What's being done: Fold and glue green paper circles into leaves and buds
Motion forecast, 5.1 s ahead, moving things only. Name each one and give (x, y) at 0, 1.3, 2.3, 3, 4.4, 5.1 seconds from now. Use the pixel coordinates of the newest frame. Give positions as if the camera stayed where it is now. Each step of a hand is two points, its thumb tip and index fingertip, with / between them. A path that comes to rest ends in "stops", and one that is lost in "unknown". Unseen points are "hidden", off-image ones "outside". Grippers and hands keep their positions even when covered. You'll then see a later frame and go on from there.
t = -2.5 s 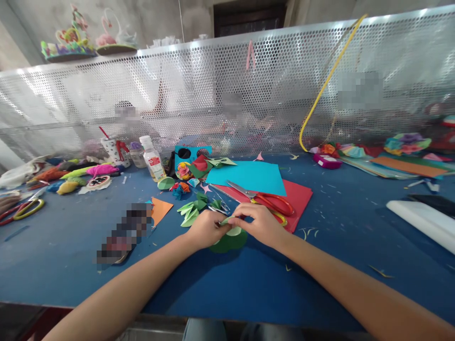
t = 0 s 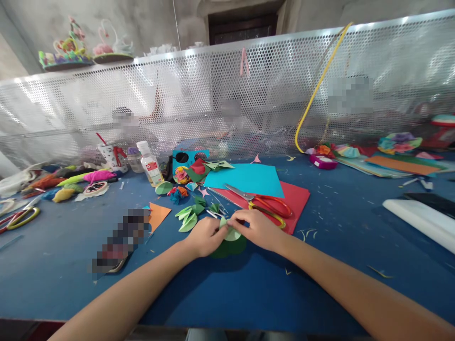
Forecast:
light green paper circle folded into a leaf: (230, 231) (226, 216) (227, 218) (230, 214) (230, 220) (231, 225)
left hand: (228, 225)/(218, 237) (226, 212)/(223, 221) (223, 206)/(224, 220) (225, 213)/(228, 205) (227, 215)/(229, 206) (231, 222)/(234, 218)
right hand: (230, 220)/(232, 230) (231, 211)/(229, 212) (232, 216)/(231, 217) (235, 210)/(235, 213) (233, 214)/(231, 215) (235, 219)/(231, 221)

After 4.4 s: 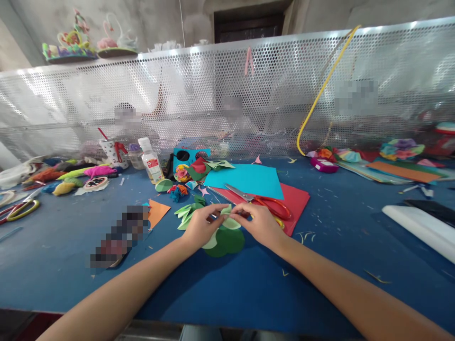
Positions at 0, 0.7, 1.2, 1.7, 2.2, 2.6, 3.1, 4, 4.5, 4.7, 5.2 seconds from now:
light green paper circle folded into a leaf: (230, 220) (230, 225) (231, 228) (230, 225) (227, 230) (223, 218) (221, 216) (227, 220) (228, 221) stops
left hand: (226, 215)/(228, 205) (230, 222)/(234, 218) (230, 225)/(233, 224) (230, 226)/(233, 220) (228, 230)/(235, 225) (225, 217)/(226, 206) (227, 216)/(224, 207) (226, 211)/(232, 214) (227, 213)/(231, 214) (226, 213)/(230, 215) (227, 216)/(229, 219)
right hand: (233, 214)/(231, 215) (234, 219)/(231, 221) (235, 222)/(231, 224) (233, 221)/(230, 220) (230, 226)/(226, 223) (233, 208)/(230, 214) (228, 218)/(221, 221) (231, 217)/(228, 219) (230, 217)/(225, 216) (231, 217)/(226, 217) (230, 218)/(225, 220)

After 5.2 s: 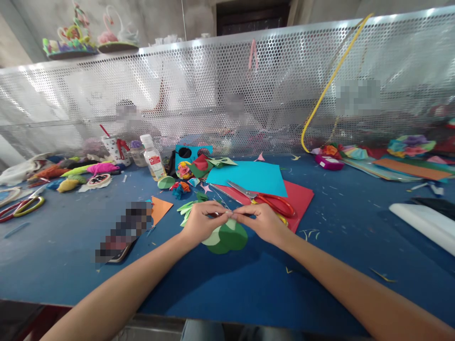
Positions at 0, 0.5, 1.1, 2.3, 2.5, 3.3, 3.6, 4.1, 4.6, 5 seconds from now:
light green paper circle folded into a leaf: (231, 222) (225, 217) (231, 221) (231, 208) (233, 207) (190, 181) (183, 191) (172, 209) stops
dark green paper circle: (234, 238) (234, 238) (234, 238) (234, 238) (234, 238) (234, 238) (234, 238) (241, 232) (237, 218) (226, 204)
left hand: (230, 214)/(233, 216) (226, 208)/(225, 211) (232, 214)/(234, 214) (220, 200)/(225, 199) (229, 209)/(227, 199) (190, 188)/(196, 184) (205, 197)/(212, 195) (223, 212)/(234, 211) (226, 207)/(228, 201) (234, 217)/(230, 210)
right hand: (233, 216)/(228, 217) (231, 224)/(229, 223) (234, 213)/(231, 216) (242, 204)/(239, 206) (242, 204)/(239, 206) (232, 244)/(224, 217) (234, 241)/(224, 215) (235, 239)/(225, 218) (233, 225)/(224, 214) (231, 210)/(231, 205)

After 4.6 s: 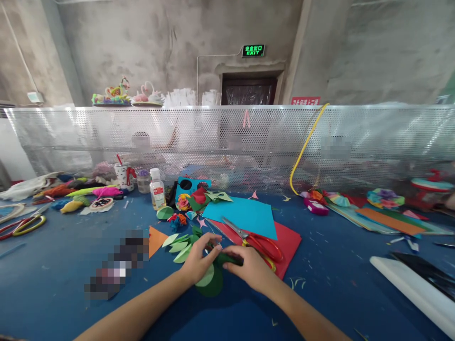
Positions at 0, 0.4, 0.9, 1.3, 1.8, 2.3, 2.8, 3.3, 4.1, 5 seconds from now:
dark green paper circle: (226, 260) (220, 248) (216, 248) (217, 250) (217, 244) (201, 255) (201, 257) (206, 250) (214, 253) (213, 266)
bunch of folded light green paper leaves: (179, 246) (179, 246) (179, 246) (179, 246) (179, 246) (179, 246) (179, 246) (179, 246) (179, 246) (169, 233)
left hand: (221, 246)/(223, 240) (227, 257)/(225, 249) (225, 252)/(222, 247) (225, 251)/(225, 248) (227, 257)/(227, 251) (225, 263)/(229, 251) (220, 262)/(226, 240) (221, 258)/(224, 240) (220, 241)/(225, 248) (172, 239)/(160, 224)
right hand: (226, 265)/(218, 253) (225, 250)/(226, 244) (226, 247)/(226, 244) (226, 249)/(226, 246) (225, 251)/(225, 246) (223, 251)/(222, 244) (230, 248)/(232, 244) (233, 247)/(234, 242) (233, 243)/(231, 242) (230, 248)/(229, 251)

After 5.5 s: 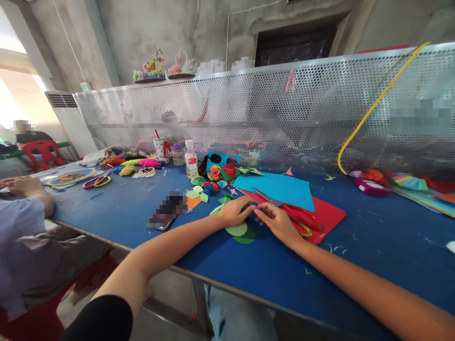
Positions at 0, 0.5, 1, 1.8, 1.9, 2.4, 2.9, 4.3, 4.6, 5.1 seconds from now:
left hand: (253, 207)/(258, 203) (258, 215)/(258, 205) (252, 203)/(257, 204) (251, 201)/(253, 196) (253, 204)/(254, 196) (256, 206)/(254, 202) (257, 210)/(256, 205) (256, 209)/(258, 207) (256, 210)/(257, 207) (249, 215)/(258, 211)
right hand: (256, 210)/(255, 210) (259, 206)/(257, 205) (259, 208)/(259, 201) (255, 217)/(253, 212) (257, 214)/(255, 212) (260, 210)/(258, 209) (262, 206)/(269, 204) (261, 208)/(263, 203) (260, 209)/(263, 205) (262, 214)/(259, 210)

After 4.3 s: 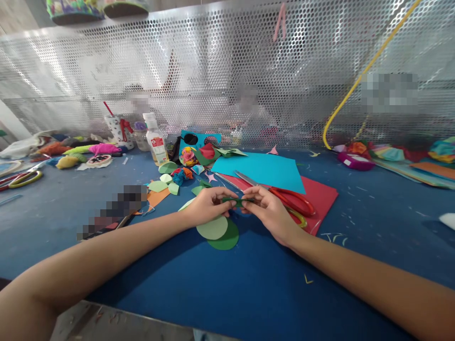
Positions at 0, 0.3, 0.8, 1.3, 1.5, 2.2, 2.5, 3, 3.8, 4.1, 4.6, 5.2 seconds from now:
dark green paper circle: (235, 202) (236, 202) (236, 210) (237, 207) (241, 203) (234, 196) (233, 199) (232, 202) (231, 207) (231, 208) (238, 211) (236, 210)
left hand: (236, 203)/(238, 198) (235, 204)/(237, 199) (227, 212)/(238, 205) (222, 212)/(242, 199) (232, 203)/(240, 201) (233, 197)/(234, 191) (232, 199)/(233, 187) (234, 207)/(238, 190) (234, 205)/(231, 202) (238, 205)/(238, 201) (242, 217)/(243, 213) (240, 217)/(244, 213)
right hand: (242, 201)/(244, 194) (241, 203)/(244, 196) (243, 209)/(240, 204) (243, 207)/(237, 193) (244, 202)/(238, 188) (242, 207)/(237, 198) (245, 207)/(240, 210) (243, 211)/(238, 211) (244, 215)/(235, 218) (239, 221)/(237, 221) (240, 208)/(244, 208) (240, 209)/(242, 204)

